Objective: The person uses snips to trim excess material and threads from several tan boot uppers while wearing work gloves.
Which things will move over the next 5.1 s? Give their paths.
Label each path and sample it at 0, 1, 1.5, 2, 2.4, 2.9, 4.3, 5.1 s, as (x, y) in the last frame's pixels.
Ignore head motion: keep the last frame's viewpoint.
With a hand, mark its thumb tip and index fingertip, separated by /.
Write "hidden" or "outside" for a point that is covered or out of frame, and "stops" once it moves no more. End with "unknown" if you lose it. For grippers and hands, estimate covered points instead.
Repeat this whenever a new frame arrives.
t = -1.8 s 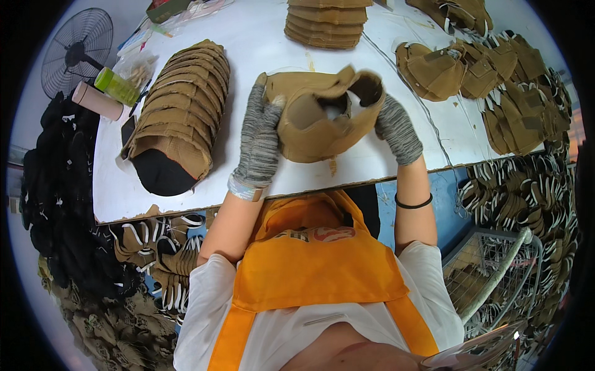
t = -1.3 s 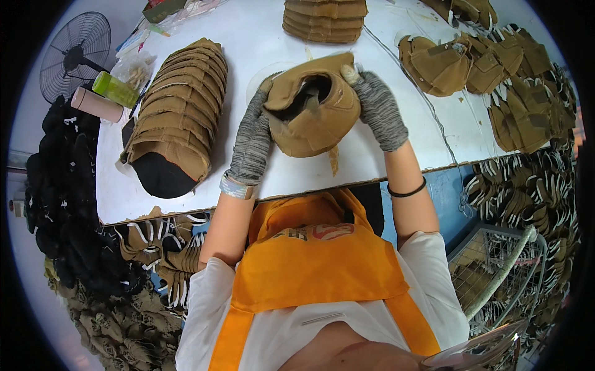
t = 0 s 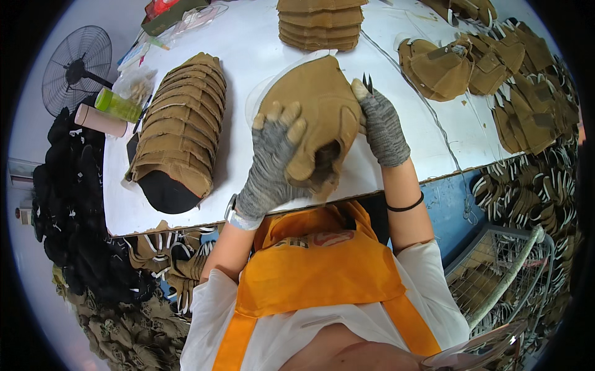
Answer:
tan boot upper: (311, 116) (308, 97) (303, 109) (306, 125) (286, 121) (287, 117) (264, 95) (266, 108)
tan boot upper: hidden hidden hidden hidden hidden hidden outside (432, 69)
small thread snips: (368, 85) (360, 97) hidden hidden hidden hidden hidden hidden
left hand: (328, 187)/(306, 115) (342, 153)/(318, 80) (337, 160)/(325, 105) (330, 190)/(334, 158) (316, 194)/(295, 129) (309, 159)/(285, 127) (288, 113)/(253, 93) (364, 208)/(371, 174)
right hand: (357, 83)/(345, 100) (330, 96)/(330, 76) (335, 113)/(341, 99) (336, 205)/(342, 138) (305, 154)/(310, 114) (312, 129)/(307, 115) outside (510, 58)/(521, 51)

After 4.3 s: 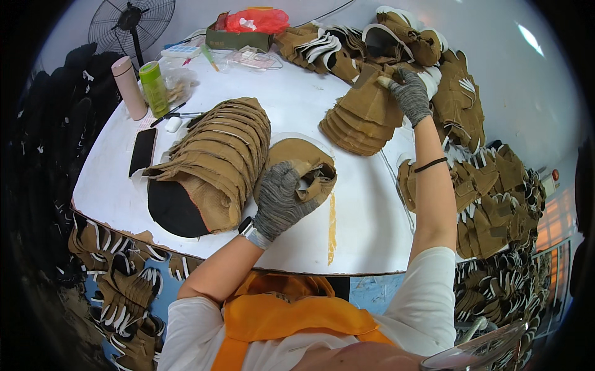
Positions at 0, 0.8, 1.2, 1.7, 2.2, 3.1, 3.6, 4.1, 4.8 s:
tan boot upper: (299, 169) (295, 180) stops
tan boot upper: (370, 97) (441, 200) (378, 218) (387, 196) (384, 208) (391, 222) stops
left hand: (322, 193)/(311, 169) (368, 278)/(378, 255) (361, 227)/(361, 229) (368, 197)/(370, 200) (354, 231)/(349, 223) (381, 255)/(383, 249) (374, 257)/(375, 250) stops
right hand: (381, 81)/(395, 68) (484, 199)/(491, 194) (401, 234)/(409, 228) (396, 221)/(401, 217) (377, 244)/(383, 238) (391, 261)/(400, 251) (392, 263)/(392, 253) (388, 262)/(395, 253) (393, 264)/(399, 253)

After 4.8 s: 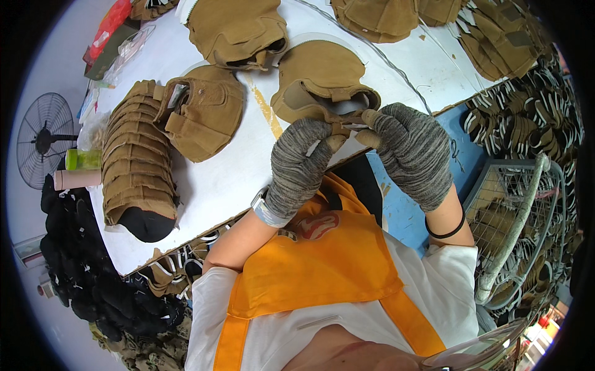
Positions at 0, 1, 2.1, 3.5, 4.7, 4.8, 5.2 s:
tan boot upper: (324, 83) (323, 85) (322, 84) (322, 87) (368, 105) (367, 124) (384, 89)
small thread snips: (356, 126) (350, 126) (342, 119) (380, 59) (477, 126) (477, 130) (485, 112)
left hand: (338, 141)/(335, 129) (333, 143)/(330, 133) (345, 142)/(342, 131) (342, 147)/(339, 136) (270, 104)/(313, 95) (266, 97)/(334, 92) (326, 63)/(367, 69)
right hand: (368, 138)/(369, 117) (364, 140)/(362, 121) (367, 139)/(359, 118) (358, 72)/(348, 79) (445, 118)/(462, 83) (447, 119)/(460, 85) (459, 95)/(468, 69)

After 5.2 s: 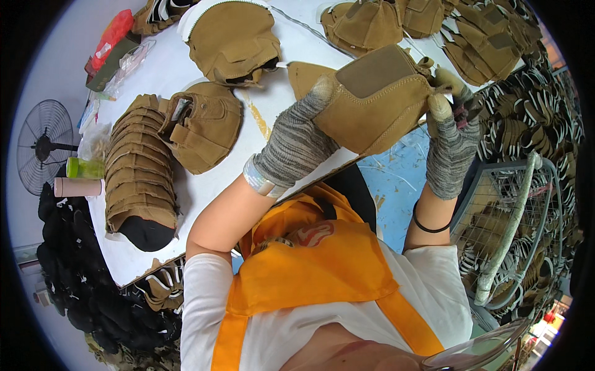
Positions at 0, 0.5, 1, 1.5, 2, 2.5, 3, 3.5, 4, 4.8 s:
tan boot upper: (367, 100) (349, 100) (365, 93) (340, 81) (342, 80) (340, 80) (343, 88) (347, 89) (381, 92) (336, 91)
stack of tan boot uppers: (232, 44) (232, 44) (232, 44) (232, 44) (232, 44) (232, 44) (232, 44) (223, 41) (224, 25) (212, 29)
small thread snips: (462, 113) (445, 100) hidden hidden hidden hidden hidden hidden hidden hidden
left hand: (314, 80)/(352, 84) (304, 93)/(333, 84) (356, 136)/(358, 107) (303, 96)/(320, 80) (299, 96)/(318, 80) (286, 91)/(312, 77) (283, 84)/(314, 75) (240, 83)/(274, 70) (227, 42)/(251, 41) (311, 121)/(325, 105)
right hand: (436, 100)/(445, 76) (430, 101)/(423, 70) (418, 118)/(448, 91) (395, 144)/(429, 89) (386, 148)/(409, 117) (388, 145)/(397, 129) (382, 148)/(408, 116) (400, 142)/(432, 110) (435, 149)/(465, 126) (406, 114)/(426, 94)

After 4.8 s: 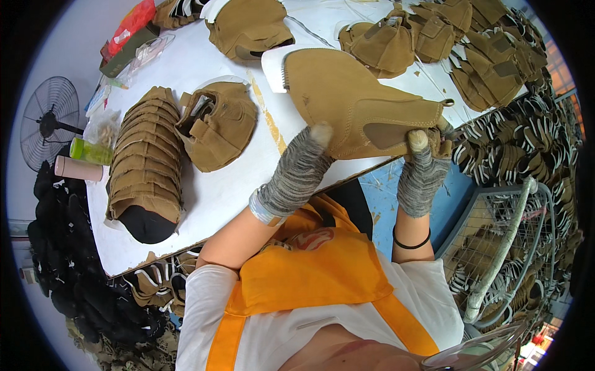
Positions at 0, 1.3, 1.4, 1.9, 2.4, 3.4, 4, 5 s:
tan boot upper: (353, 107) (306, 106) (306, 106) (311, 106) (311, 103) (200, 117) (249, 110) (244, 117)
small thread snips: hidden (287, 200) (287, 200) (296, 198) (302, 196) (258, 65) (293, 78) hidden
left hand: (329, 132)/(341, 119) (291, 116)/(313, 117) (289, 117)/(313, 116) (310, 135)/(322, 119) (304, 130)/(321, 117) (137, 151)/(161, 120) (193, 127)/(213, 111) (215, 130)/(208, 108)
right hand: (414, 134)/(433, 117) (294, 181)/(283, 166) (293, 181)/(283, 165) (292, 181)/(292, 162) (293, 180)/(294, 162) (249, 78)/(247, 83) (283, 86)/(286, 97) (253, 91)/(251, 82)

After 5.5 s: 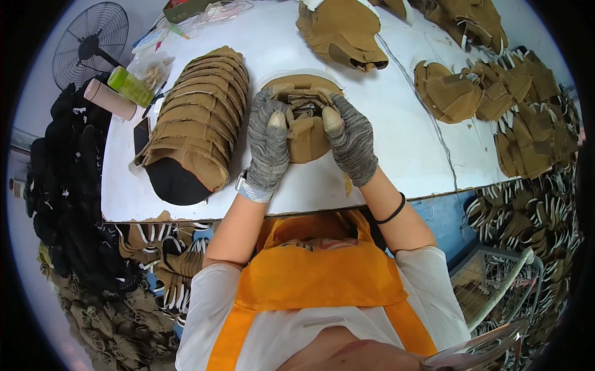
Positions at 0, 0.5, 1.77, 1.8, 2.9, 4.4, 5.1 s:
tan boot upper: hidden (339, 20) (335, 19) (333, 19) (432, 129) (436, 141) (429, 153)
small thread snips: hidden hidden hidden hidden hidden (458, 178) (444, 193)
left hand: (279, 114)/(286, 107) (333, 211)/(334, 201) (334, 199)/(329, 195) (334, 200)/(329, 195) (395, 144)/(398, 131) (358, 121)/(391, 126) (368, 122)/(395, 125)
right hand: (320, 112)/(323, 95) (384, 134)/(380, 129) (372, 42)/(371, 30) (374, 40)/(373, 29) (460, 172)/(468, 164) (446, 161)/(449, 147) (429, 179)/(445, 161)

